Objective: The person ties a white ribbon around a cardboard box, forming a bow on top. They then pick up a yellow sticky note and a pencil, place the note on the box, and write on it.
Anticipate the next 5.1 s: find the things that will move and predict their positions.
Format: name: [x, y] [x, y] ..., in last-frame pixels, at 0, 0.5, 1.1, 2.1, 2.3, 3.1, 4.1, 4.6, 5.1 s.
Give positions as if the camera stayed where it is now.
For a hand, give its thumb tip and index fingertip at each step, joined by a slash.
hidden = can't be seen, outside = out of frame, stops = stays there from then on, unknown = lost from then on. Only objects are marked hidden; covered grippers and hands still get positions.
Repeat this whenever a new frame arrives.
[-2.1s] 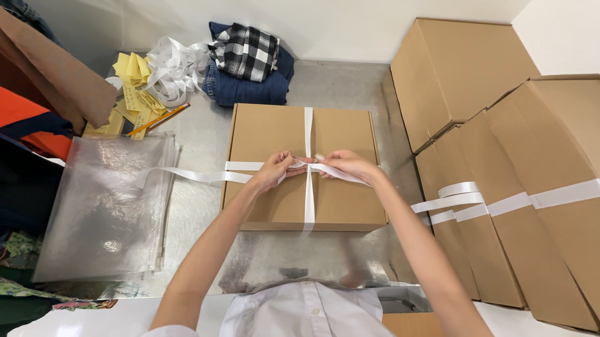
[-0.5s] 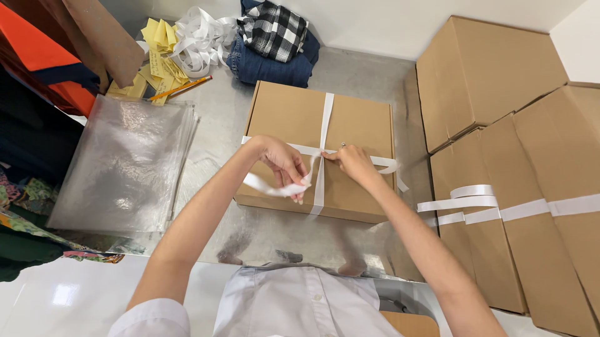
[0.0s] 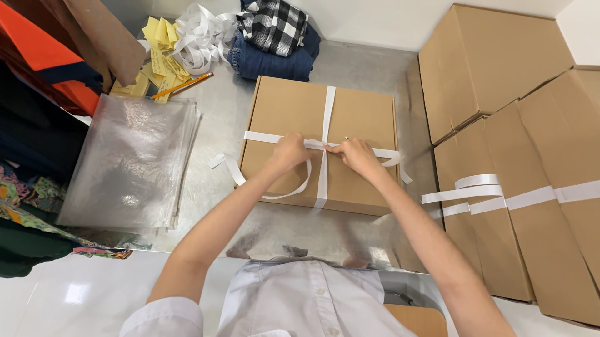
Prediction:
left hand: [317, 157]/[301, 148] [299, 167]/[303, 168] [324, 131]/[321, 128] [205, 84]/[215, 98] [178, 94]/[171, 104] [308, 156]/[302, 140] [307, 169]/[308, 172] [308, 119]/[312, 123] [331, 145]/[329, 130]

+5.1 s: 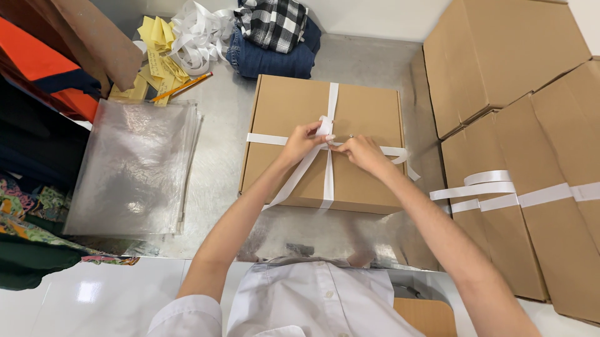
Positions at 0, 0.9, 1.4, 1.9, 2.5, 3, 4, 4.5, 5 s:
left hand: [333, 140]/[331, 124] [332, 143]/[337, 127] [329, 141]/[333, 127] [332, 145]/[331, 126] [332, 143]/[331, 126] [328, 140]/[327, 123] [333, 139]/[339, 141] stops
right hand: [347, 154]/[335, 154] [346, 148]/[336, 144] [363, 150]/[370, 135] [350, 137]/[348, 150] [359, 128]/[357, 131] [348, 130]/[339, 131] [335, 132]/[335, 127] [336, 136]/[334, 125] [327, 136]/[328, 123]

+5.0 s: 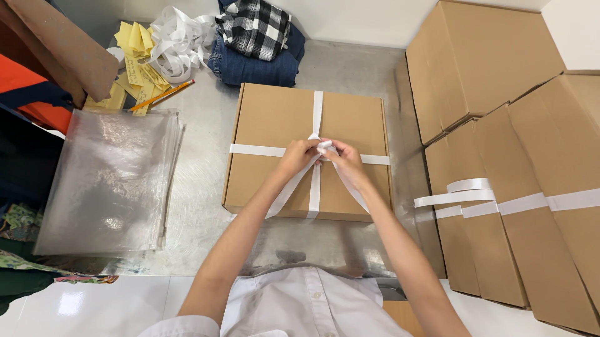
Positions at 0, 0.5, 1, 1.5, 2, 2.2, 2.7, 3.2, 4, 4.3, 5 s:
left hand: [322, 153]/[328, 151] [317, 155]/[317, 154] [314, 156]/[318, 154] [314, 154]/[314, 155] [313, 144]/[318, 146] [301, 145]/[298, 148] [280, 147]/[277, 147] [277, 134]/[272, 136] [321, 160]/[318, 150] [294, 147]/[294, 140] [296, 163]/[288, 162]
right hand: [315, 152]/[315, 138] [323, 141]/[323, 138] [326, 154]/[321, 156] [332, 159]/[327, 161] [326, 157]/[325, 158] [334, 152]/[335, 153] [360, 146]/[360, 148] [365, 143]/[354, 132] [342, 163]/[346, 161] [346, 174]/[345, 178] [332, 152]/[329, 144]

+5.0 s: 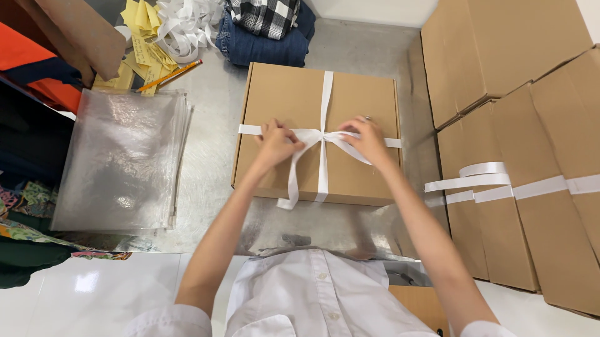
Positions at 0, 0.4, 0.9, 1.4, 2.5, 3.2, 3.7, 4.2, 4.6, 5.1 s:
left hand: [304, 148]/[296, 147] [278, 124]/[275, 122] [285, 130]/[287, 125] [285, 125]/[284, 113] [281, 159]/[280, 151] [199, 120]/[206, 123] [179, 92]/[176, 90] [173, 68]/[165, 70] [169, 64]/[167, 67] [163, 77]/[148, 77]
right hand: [341, 138]/[339, 129] [367, 145]/[366, 125] [367, 134]/[366, 130] [365, 137]/[369, 120] [331, 139]/[330, 133] [241, 130]/[239, 127] [227, 103]/[228, 101] [211, 87]/[210, 87] [177, 72]/[167, 58] [182, 72]/[178, 60]

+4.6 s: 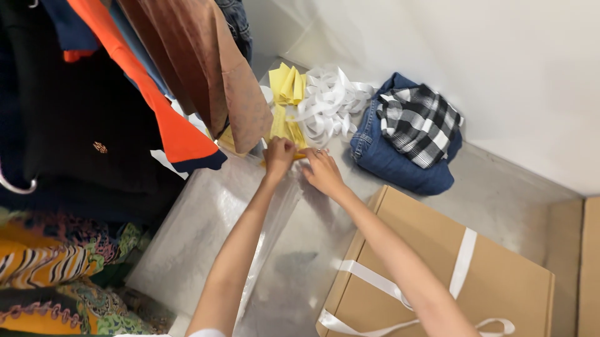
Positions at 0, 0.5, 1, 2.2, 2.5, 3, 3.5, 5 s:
yellow-orange pencil: [298, 156] [293, 162] [302, 168] outside outside outside outside outside
yellow sticky note: hidden [274, 152] [279, 157] outside outside outside outside outside
left hand: [295, 146]/[292, 148] [285, 158]/[272, 154] [283, 164]/[271, 157] outside outside outside outside outside
right hand: [304, 169]/[301, 153] [306, 163]/[308, 152] [325, 170]/[321, 164] outside outside outside outside outside

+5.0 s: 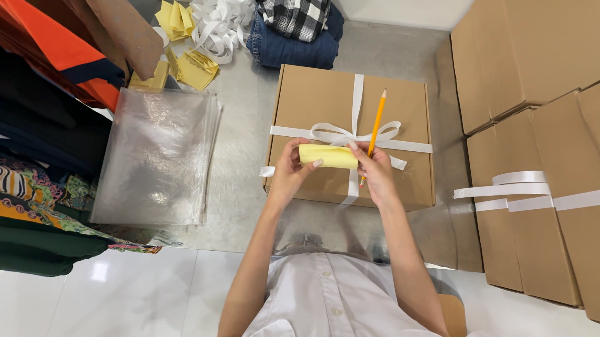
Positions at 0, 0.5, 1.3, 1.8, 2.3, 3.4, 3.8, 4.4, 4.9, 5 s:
yellow-orange pencil: [376, 128] [372, 130] [353, 148] [355, 153] [364, 149] [346, 140] [336, 144] [334, 149] stops
yellow sticky note: [328, 156] [328, 159] [324, 160] [324, 166] [327, 163] [321, 164] [323, 170] [324, 177] [317, 177] [318, 173]
left hand: [321, 163]/[309, 140] [320, 164]/[318, 148] [305, 152]/[306, 146] [318, 161]/[321, 151] [323, 162]/[320, 150] [311, 153]/[305, 150] [313, 154]/[309, 153] [316, 161]/[317, 156] [302, 171]/[301, 164] [299, 171]/[301, 159]
right hand: [350, 144]/[348, 145] [351, 148]/[351, 145] [336, 165]/[352, 144] [336, 164]/[335, 155] [342, 160]/[343, 143] [337, 154]/[338, 160] [328, 164]/[330, 161] [327, 166]/[330, 165] [328, 166]/[342, 167] [328, 160]/[341, 161]

